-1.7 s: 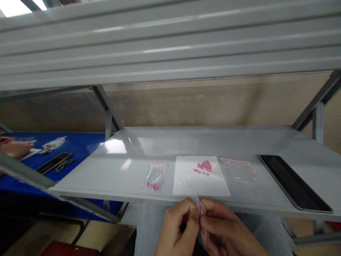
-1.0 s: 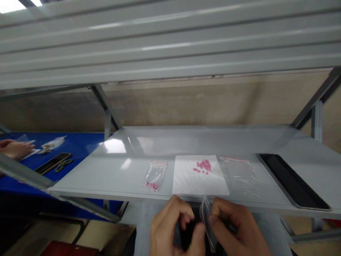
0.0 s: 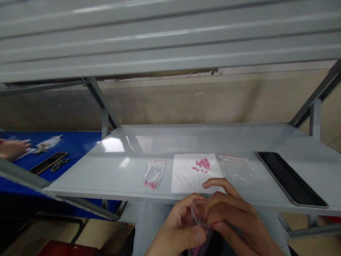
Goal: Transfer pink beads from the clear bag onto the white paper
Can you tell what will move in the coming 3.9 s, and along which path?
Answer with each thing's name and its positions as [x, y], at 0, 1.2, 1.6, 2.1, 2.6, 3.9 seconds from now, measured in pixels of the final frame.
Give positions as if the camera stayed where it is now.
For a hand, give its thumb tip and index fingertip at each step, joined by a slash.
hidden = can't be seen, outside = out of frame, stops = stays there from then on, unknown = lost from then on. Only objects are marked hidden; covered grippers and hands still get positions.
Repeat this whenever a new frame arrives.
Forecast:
small clear zip bag: [198, 228] [186, 160] [188, 161] [188, 162] [200, 178] [212, 213]
left hand: [206, 238]/[210, 215] [187, 168]/[193, 157] [188, 169]/[194, 158] [186, 167]/[191, 155] [200, 182]/[200, 164] [206, 192]/[206, 202]
right hand: [209, 221]/[203, 235] [199, 177]/[191, 175] [198, 176]/[191, 173] [200, 175]/[193, 175] [199, 178]/[198, 172] [212, 196]/[215, 204]

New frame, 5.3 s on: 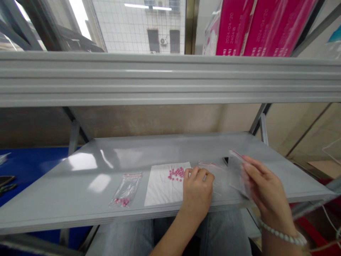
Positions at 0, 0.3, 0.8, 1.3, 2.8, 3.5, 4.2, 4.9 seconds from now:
small clear zip bag: [239, 174] [216, 173] [214, 177] [208, 179] stops
small clear zip bag: [127, 190] [127, 190] [127, 190] [127, 190] [161, 212] [161, 215] [157, 218] [155, 228]
left hand: [210, 179]/[211, 181] [212, 181]/[213, 185] [211, 183]/[214, 188] [139, 201]/[143, 196] [160, 212]/[157, 225] [159, 211]/[157, 228] [171, 233]/[163, 201] [160, 215]/[171, 202]
right hand: [242, 166]/[241, 161] [221, 161]/[222, 157] [217, 165]/[216, 162] [171, 189]/[156, 187] [157, 218]/[168, 225] [162, 213]/[170, 225] [168, 212]/[174, 224] [173, 207]/[163, 213]

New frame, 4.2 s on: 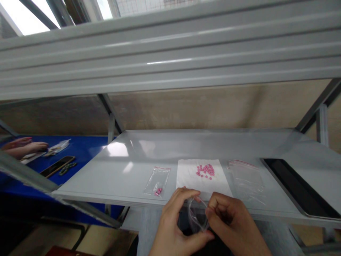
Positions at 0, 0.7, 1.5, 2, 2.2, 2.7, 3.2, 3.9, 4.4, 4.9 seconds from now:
small clear zip bag: [197, 215] [201, 228] [189, 167] [189, 166] [186, 168] [207, 215] [214, 220] [250, 208] [248, 176] [247, 181]
left hand: [211, 233]/[199, 197] [203, 214]/[209, 200] [192, 176]/[197, 164] [190, 174]/[195, 163] [189, 174]/[191, 160] [207, 204]/[204, 192] [209, 196]/[211, 205] [239, 180]/[239, 186] [236, 153]/[240, 155] [170, 179]/[170, 172]
right hand: [206, 210]/[213, 224] [216, 208]/[205, 212] [204, 181]/[196, 181] [204, 181]/[196, 181] [208, 179]/[204, 176] [208, 195]/[209, 201] [210, 200]/[211, 206] [255, 188]/[255, 193] [260, 157]/[255, 159] [201, 196]/[183, 188]

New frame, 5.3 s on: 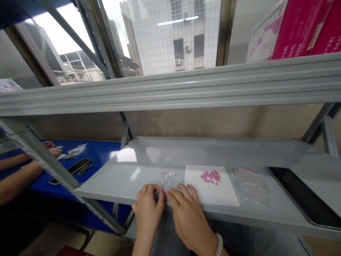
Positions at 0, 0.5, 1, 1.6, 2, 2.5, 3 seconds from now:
small clear zip bag: [164, 182] [174, 207] [198, 226] [211, 245] [235, 253] outside outside
left hand: [159, 191]/[160, 192] [172, 200]/[165, 189] [201, 222]/[198, 230] [208, 227]/[212, 250] [219, 242]/outside [207, 237]/outside outside/[218, 214]
right hand: [175, 206]/[164, 194] [194, 197]/[195, 205] [202, 231]/[210, 236] [208, 235]/[210, 243] [218, 243]/[223, 255] [220, 242]/outside [228, 245]/[234, 254]

